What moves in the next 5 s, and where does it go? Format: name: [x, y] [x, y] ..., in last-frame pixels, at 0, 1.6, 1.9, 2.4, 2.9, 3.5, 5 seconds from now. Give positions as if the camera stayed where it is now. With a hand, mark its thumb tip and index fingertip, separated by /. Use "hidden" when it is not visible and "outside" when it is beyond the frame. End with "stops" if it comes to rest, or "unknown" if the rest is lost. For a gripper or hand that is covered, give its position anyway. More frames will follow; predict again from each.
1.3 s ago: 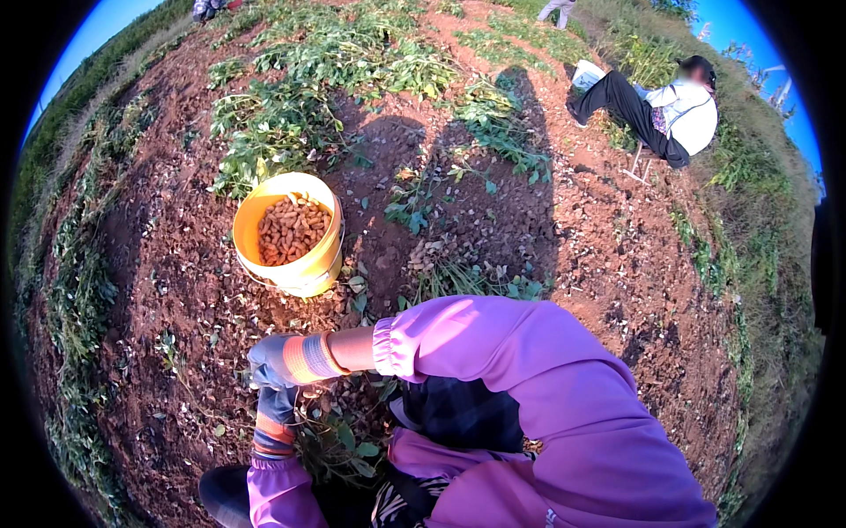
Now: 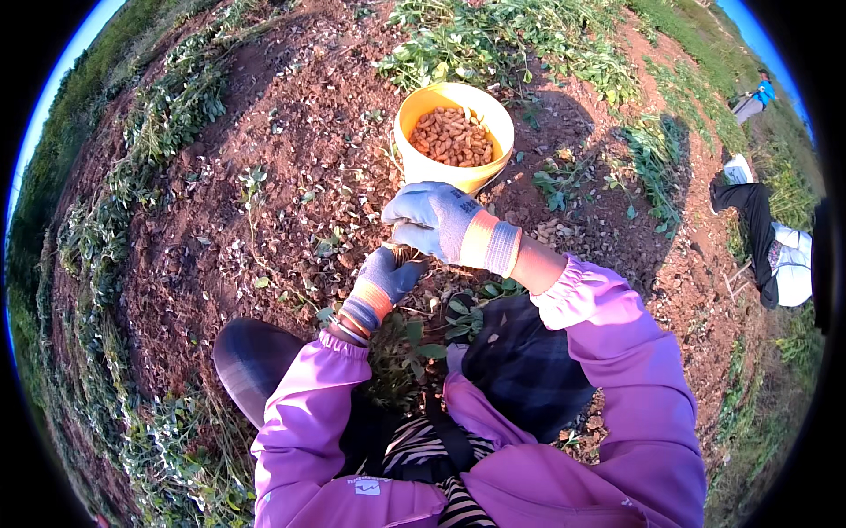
left hand: [420, 263]/[418, 259] [345, 232]/[368, 236] [341, 233]/[363, 235] [343, 230]/[366, 227] [345, 231]/[366, 233] [376, 267]/[378, 239] [348, 252]/[374, 249]
right hand: [401, 233]/[396, 219] [406, 243]/[403, 245] [391, 277]/[376, 259] [390, 262]/[377, 260] [392, 242]/[385, 231] [391, 253]/[378, 234] [399, 266]/[394, 251]

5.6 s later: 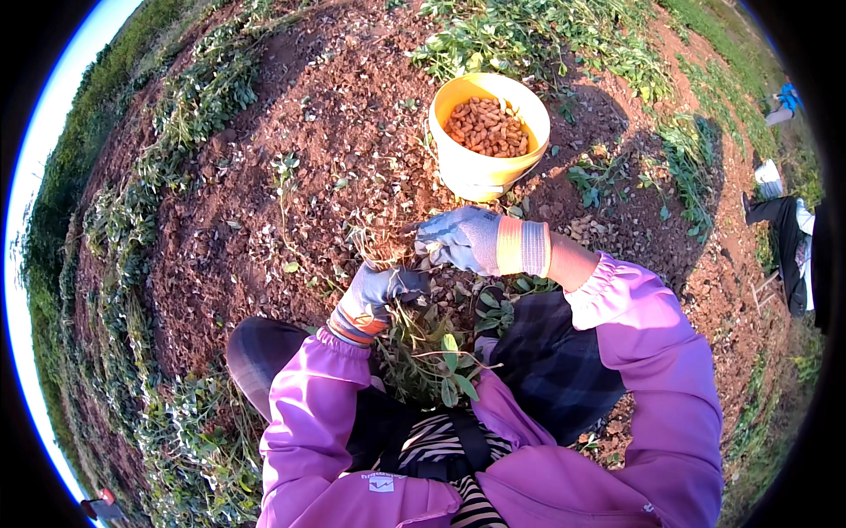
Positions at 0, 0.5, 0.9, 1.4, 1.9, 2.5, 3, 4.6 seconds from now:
leafy peanut plant with roots: [412, 323] [409, 325] [399, 338] [388, 343] [387, 343] [399, 338] [405, 319] [378, 321]
left hand: [414, 280]/[422, 259] [407, 294]/[422, 264] [387, 296]/[402, 247] [372, 296]/[402, 273] [349, 286]/[373, 271] [366, 291]/[384, 283] [396, 285]/[384, 247] [366, 271]/[364, 257]
right hand: [435, 253]/[416, 247] [438, 255]/[429, 252] [498, 102]/[486, 59] [403, 287]/[377, 265] [399, 274]/[395, 264] [387, 255]/[388, 260] [400, 219]/[398, 223] [365, 227]/[362, 235]

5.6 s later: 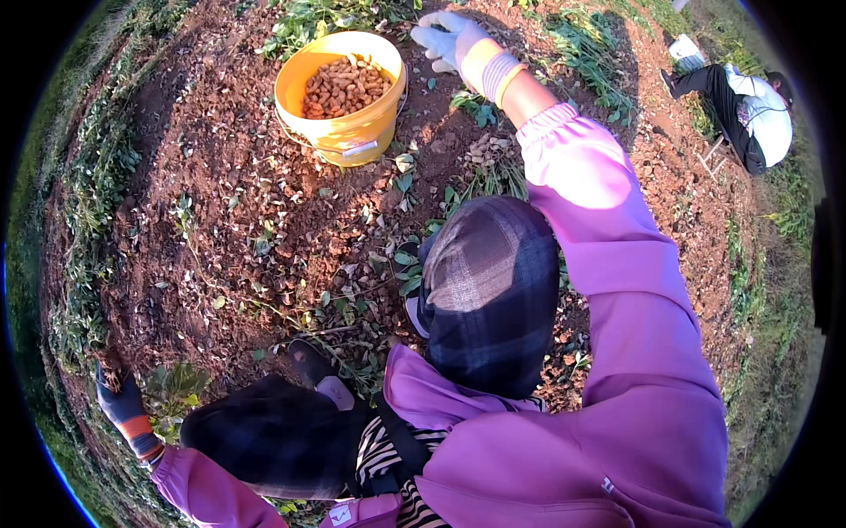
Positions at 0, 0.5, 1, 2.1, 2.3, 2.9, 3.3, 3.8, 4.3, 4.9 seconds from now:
peanut plant with pod cluster: hidden [584, 223] [584, 223] [584, 223] [577, 191] [600, 189] [594, 135] [121, 362] [193, 382] [205, 400]
bundle of long-stemmed peanut plants: [486, 182] [486, 182] [499, 212] [475, 210] [478, 195] stops
left hand: [120, 367]/[109, 356] [188, 434]/[179, 425] [171, 366]/[162, 345] [194, 348]/[191, 329] [194, 345]/[192, 328] [193, 338]/[190, 318] [284, 272]/[286, 251] [296, 218]/[310, 204] [260, 283]/[266, 253] [263, 335]/[292, 284]
right hand: [412, 37]/[420, 28] [540, 222]/[555, 214] [480, 205]/[505, 207] [473, 199]/[487, 184] [540, 176]/[553, 161] [593, 180]/[606, 166] [560, 132]/[563, 107] [360, 199]/[344, 181] [316, 329]/[302, 297] [272, 302]/[245, 287]

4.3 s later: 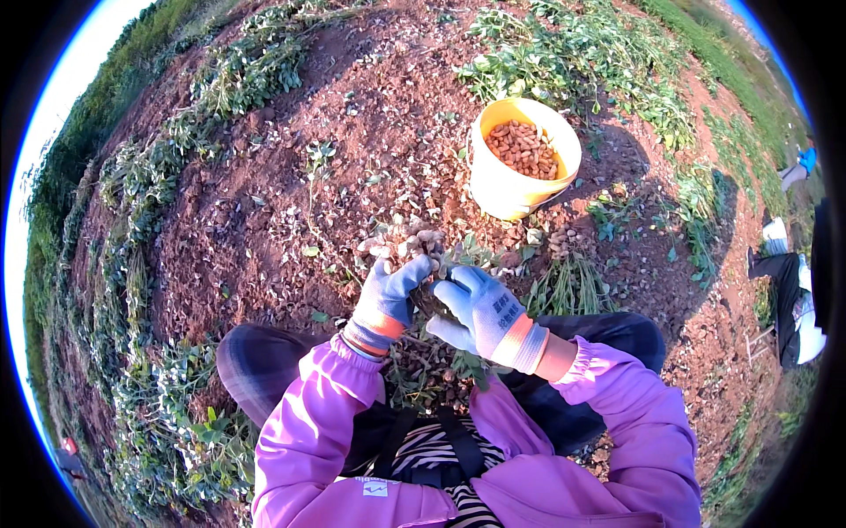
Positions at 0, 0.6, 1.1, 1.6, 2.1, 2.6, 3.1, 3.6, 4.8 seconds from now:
peanut plant with pod cluster: [426, 301] [417, 323] [417, 329] [417, 315] [402, 318] [404, 335] [399, 354] [406, 329] [425, 315]
left hand: [422, 260]/[428, 240] [408, 302]/[434, 277] [399, 293]/[430, 285] [406, 278]/[425, 274] [399, 285]/[428, 286] [441, 339]/[449, 317] [445, 348]/[455, 337] [440, 330]/[446, 319] [409, 280]/[428, 276]
right hand: [440, 323]/[445, 292] [426, 281]/[413, 256] [421, 295]/[416, 274] [427, 283]/[423, 273] [456, 248]/[447, 246] [426, 298]/[418, 290] [426, 331]/[424, 314] [428, 292]/[427, 285] [436, 248]/[444, 236]

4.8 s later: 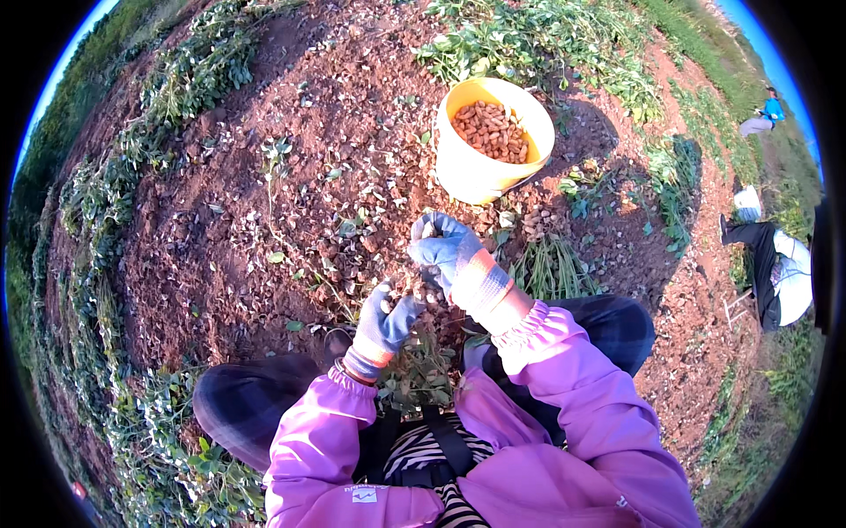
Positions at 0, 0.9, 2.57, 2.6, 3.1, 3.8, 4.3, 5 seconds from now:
peanut plant with pod cluster: [415, 337] [431, 348] [414, 351] [415, 352] [414, 356] [418, 355] [423, 350] [421, 348]
left hand: [386, 283]/[405, 277] [395, 275]/[420, 268] [406, 300]/[413, 289] [405, 299]/[415, 288] [423, 321]/[434, 297] [406, 311]/[423, 301] [398, 289]/[424, 297] [395, 286]/[413, 276]
right hand: [413, 249]/[421, 236] [506, 95]/[528, 85] [413, 311]/[406, 264] [415, 308]/[407, 265] [428, 295]/[409, 276] [425, 293]/[414, 275] [430, 262]/[425, 256] [430, 254]/[426, 242]

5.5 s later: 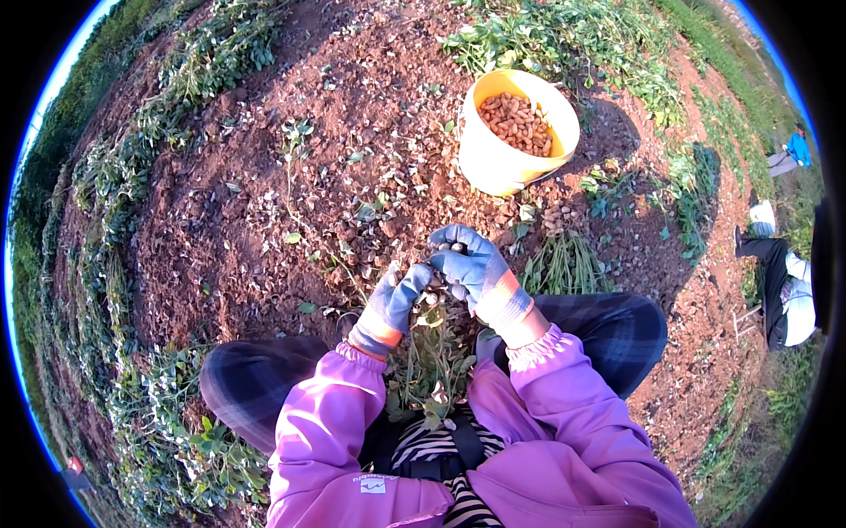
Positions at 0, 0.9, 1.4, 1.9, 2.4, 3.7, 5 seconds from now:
left hand: [418, 272]/[430, 272] [372, 248]/[426, 240] [382, 261]/[427, 265] [421, 282]/[426, 266] [406, 270]/[409, 257] [436, 290]/[432, 268] [243, 318]/[214, 295]
right hand: [439, 255]/[435, 239] [512, 142]/[508, 134] [440, 267]/[441, 257] [443, 256]/[437, 254] [432, 278]/[433, 272] [555, 98]/[561, 62] [553, 267]/[567, 256]

